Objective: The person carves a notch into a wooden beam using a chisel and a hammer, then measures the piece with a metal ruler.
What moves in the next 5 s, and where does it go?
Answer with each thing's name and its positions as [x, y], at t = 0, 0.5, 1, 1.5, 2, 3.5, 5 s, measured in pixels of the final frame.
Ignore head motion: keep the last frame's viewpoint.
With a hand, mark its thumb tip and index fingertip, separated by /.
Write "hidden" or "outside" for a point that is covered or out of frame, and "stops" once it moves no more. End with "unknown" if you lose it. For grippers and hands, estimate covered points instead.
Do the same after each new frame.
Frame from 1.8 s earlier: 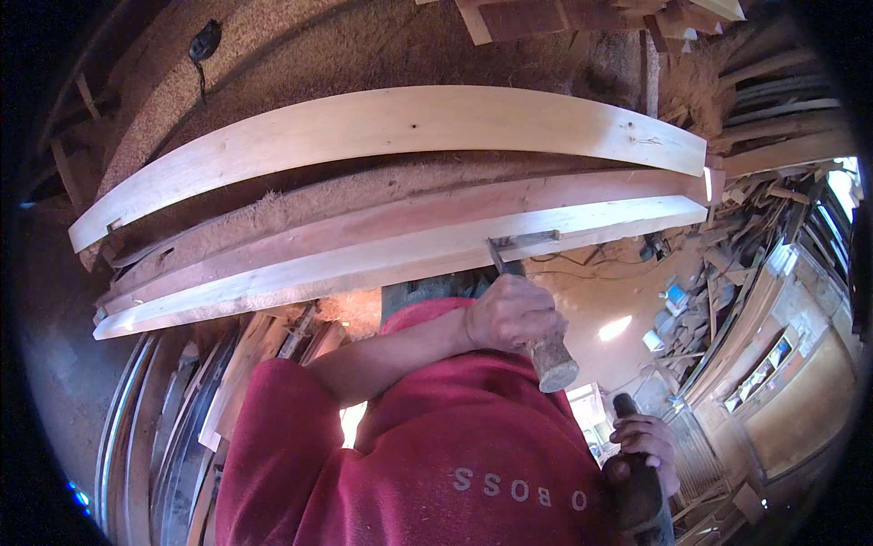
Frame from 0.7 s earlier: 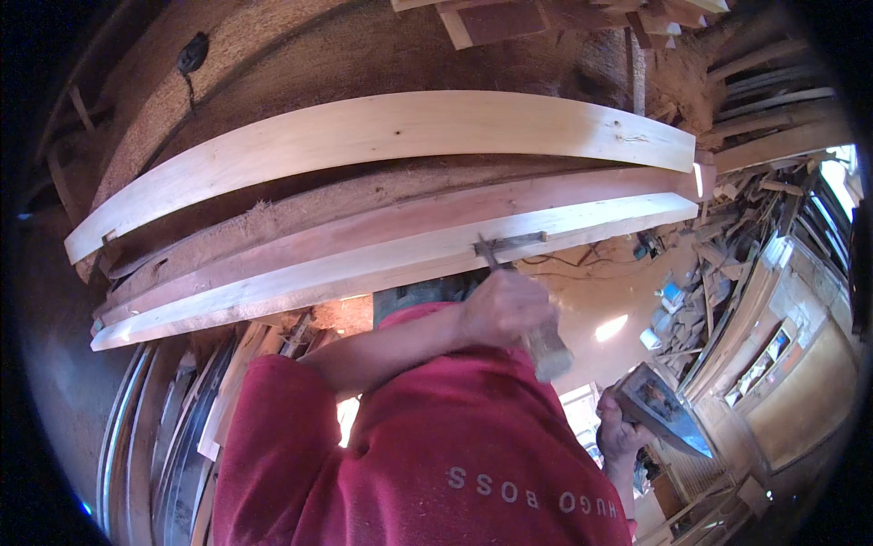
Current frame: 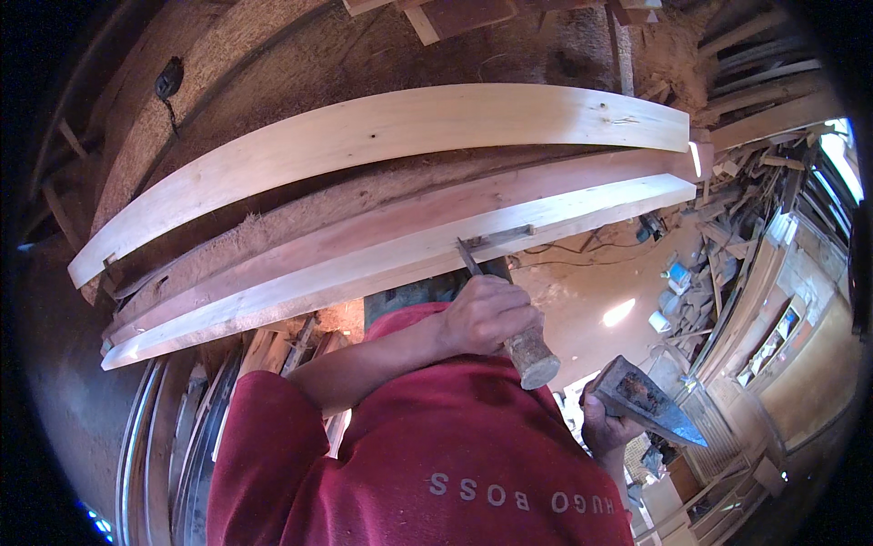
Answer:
wooden-handled chisel: [510, 322] [503, 314] [514, 313] [512, 310] [505, 307] [424, 234] [440, 278]
short-handled axe used as a hammer: [642, 403] [606, 433] [617, 474] [631, 445] [622, 446] [670, 284] [639, 269]
left hand: [531, 336]/[528, 322] [530, 331]/[522, 320] [536, 319]/[533, 307] [536, 320]/[533, 307] [527, 318]/[521, 307] [457, 222]/[432, 209] [471, 264]/[459, 261]
right hand: [584, 394]/[599, 384] [568, 420]/[579, 408] [575, 451]/[594, 430] [571, 407]/[588, 391] [561, 387]/[578, 378] [633, 308]/[640, 282] [635, 320]/[636, 277]

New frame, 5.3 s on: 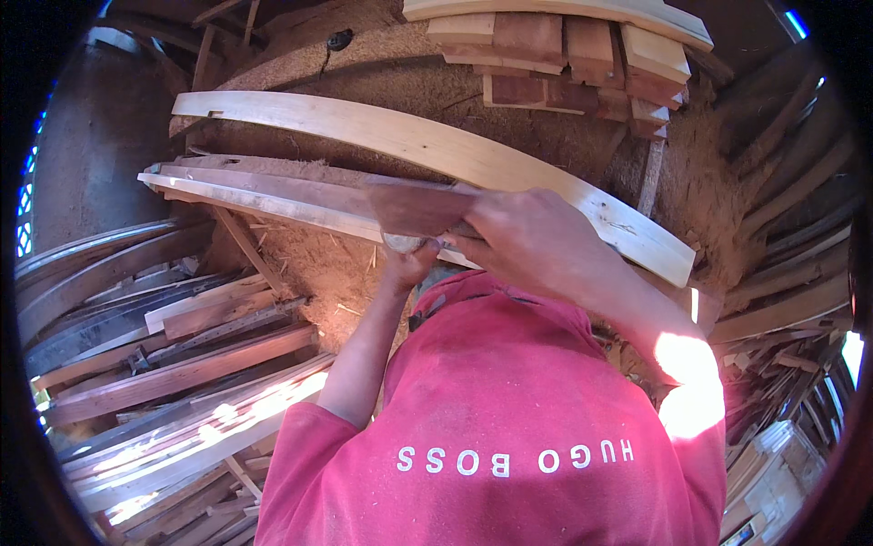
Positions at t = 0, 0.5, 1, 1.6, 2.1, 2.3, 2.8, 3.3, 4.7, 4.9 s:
wooden-handled chisel: [404, 242] [393, 248] [403, 249] [409, 249] [411, 222] [406, 220] [408, 246] [390, 224] hidden [395, 224]
short-handled axe used as a hammer: [430, 212] [438, 177] [417, 199] [436, 221] [492, 175] [486, 181] [451, 194] [468, 175] [448, 240] [484, 204]
left hand: [436, 238]/[433, 212] [432, 239]/[433, 221] [441, 237]/[436, 222] [442, 240]/[428, 214] [439, 234]/[439, 217] [435, 232]/[436, 207] [444, 234]/[439, 212] [436, 222]/[428, 201] [459, 241]/[457, 223] [438, 216]/[430, 196]
right hand: [458, 241]/[468, 213] [465, 238]/[463, 199] [454, 249]/[455, 211] [476, 250]/[484, 223] [500, 237]/[506, 203] [498, 242]/[500, 211] [473, 252]/[478, 219] [487, 244]/[485, 209] [502, 257]/[498, 233] [514, 251]/[517, 225]

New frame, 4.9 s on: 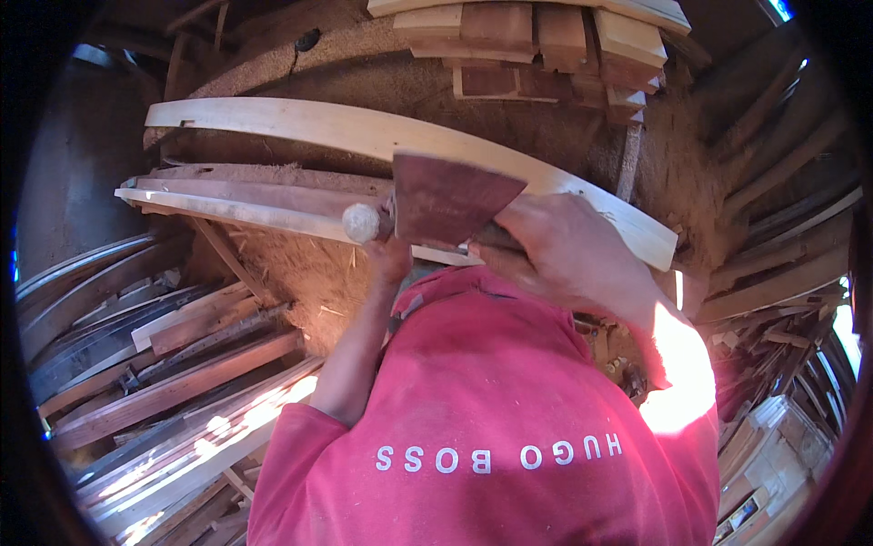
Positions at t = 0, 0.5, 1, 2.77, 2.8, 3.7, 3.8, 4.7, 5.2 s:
wooden-handled chisel: [368, 225] [387, 235] [388, 233] hidden hidden [327, 216] [333, 202] [395, 231] [455, 255]
short-handled axe used as a hammer: [454, 202] [449, 216] [442, 220] [467, 244] [472, 241] [590, 304] [588, 316] [397, 423] [402, 417]
pale wooden beam with a long notch: [336, 228] [336, 228] [336, 228] [336, 228] [336, 228] [460, 240] [470, 237] [475, 276] [542, 280]
left hand: [412, 215]/[402, 194] [427, 227]/[426, 211] [434, 232]/[428, 216] [474, 258]/[469, 226] [472, 255]/[467, 223] [345, 239]/[353, 217] [351, 225]/[358, 203] [408, 273]/[450, 251] [440, 270]/[478, 249]
right hand: [488, 249]/[489, 222] [490, 262]/[480, 222] [487, 261]/[488, 231] [514, 278]/[524, 252] [517, 276]/[527, 250] [561, 317]/[565, 322] [558, 324]/[562, 330] [384, 407]/[384, 411] [396, 401]/[393, 403]

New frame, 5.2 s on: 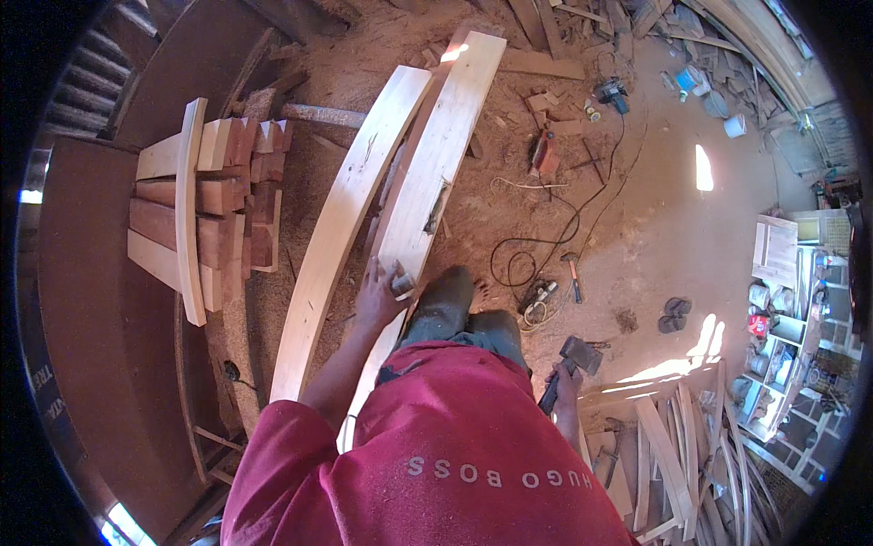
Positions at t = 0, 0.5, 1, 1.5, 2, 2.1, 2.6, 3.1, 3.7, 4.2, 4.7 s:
wooden-handled chisel: [398, 285] [443, 174] [476, 182] [419, 125] [421, 146] [422, 149] [424, 160] [422, 146] [427, 151] [437, 156] [429, 166]
short-handled axe used as a hammer: [576, 362] [535, 369] [486, 402] [484, 368] [493, 279] [487, 268] [469, 183] [472, 150] [496, 194] [487, 192] [454, 163]
left hand: [411, 300]/[395, 263] [442, 180]/[438, 170] [476, 198]/[483, 174] [437, 136]/[436, 132] [444, 154]/[437, 157] [444, 157]/[436, 158] [444, 171]/[444, 166] [443, 151]/[440, 146] [448, 151]/[441, 152] [459, 170]/[464, 163] [450, 183]/[449, 180]
right hand: [556, 364]/[558, 367] [514, 370]/[519, 372] [467, 393]/[468, 395] [451, 367]/[460, 372] [443, 291]/[465, 290] [438, 279]/[462, 279] [416, 214]/[445, 222] [431, 200]/[457, 198] [440, 225]/[462, 219] [436, 225]/[464, 211] [444, 217]/[461, 210]

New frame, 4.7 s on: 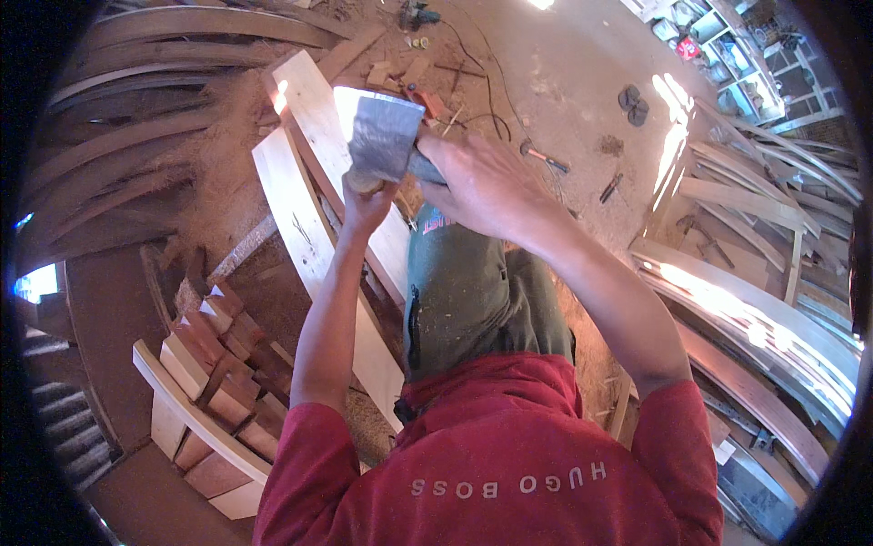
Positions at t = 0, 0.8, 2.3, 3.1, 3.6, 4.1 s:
wooden-handled chisel: [366, 180] [357, 156] [330, 193] [358, 152] [357, 156] [344, 168]
short-handled axe used as a hammer: [387, 138] [456, 145] [467, 181] [481, 165] [415, 64] [381, 151]
left hand: [397, 174]/[394, 172] [382, 146]/[379, 154] [331, 161]/[327, 166] [378, 142]/[377, 152] [377, 144]/[377, 149] [383, 161]/[372, 153]
right hand: [431, 190]/[437, 169] [455, 210]/[481, 192] [476, 236]/[498, 221] [471, 227]/[484, 202] [394, 147]/[428, 128] [421, 173]/[427, 155]

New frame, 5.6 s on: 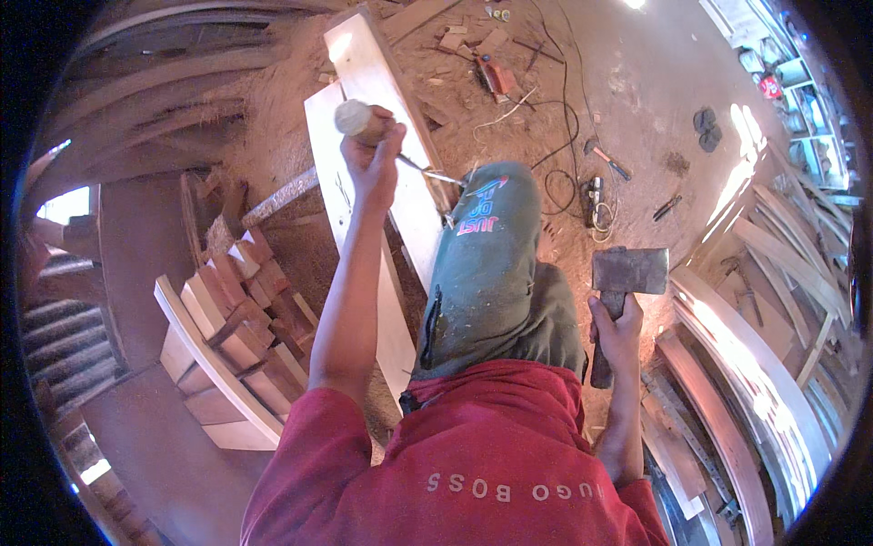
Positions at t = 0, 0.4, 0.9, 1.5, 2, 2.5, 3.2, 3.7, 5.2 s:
wooden-handled chisel: [386, 143] [424, 167] [488, 242] [481, 238] [477, 236] [474, 217] [469, 220] [467, 204] [479, 235]
short-handled axe used as a hammer: [625, 280] [585, 261] [596, 259] [589, 251] [587, 255] [591, 256] [618, 216] [590, 234] [595, 260]
left hand: [398, 126]/[390, 119] [453, 169]/[445, 171] [519, 247]/[509, 235] [511, 242]/[497, 233] [506, 240]/[490, 229] [500, 223]/[481, 205] [495, 224]/[474, 209] [495, 208]/[476, 190] [510, 244]/[486, 232]
right hand: [593, 298]/[604, 303] [543, 294]/[557, 291] [554, 289]/[569, 287] [550, 286]/[565, 286] [549, 288]/[563, 287] [553, 289]/[571, 287] [574, 263]/[593, 250] [547, 276]/[566, 256] [547, 284]/[566, 282]

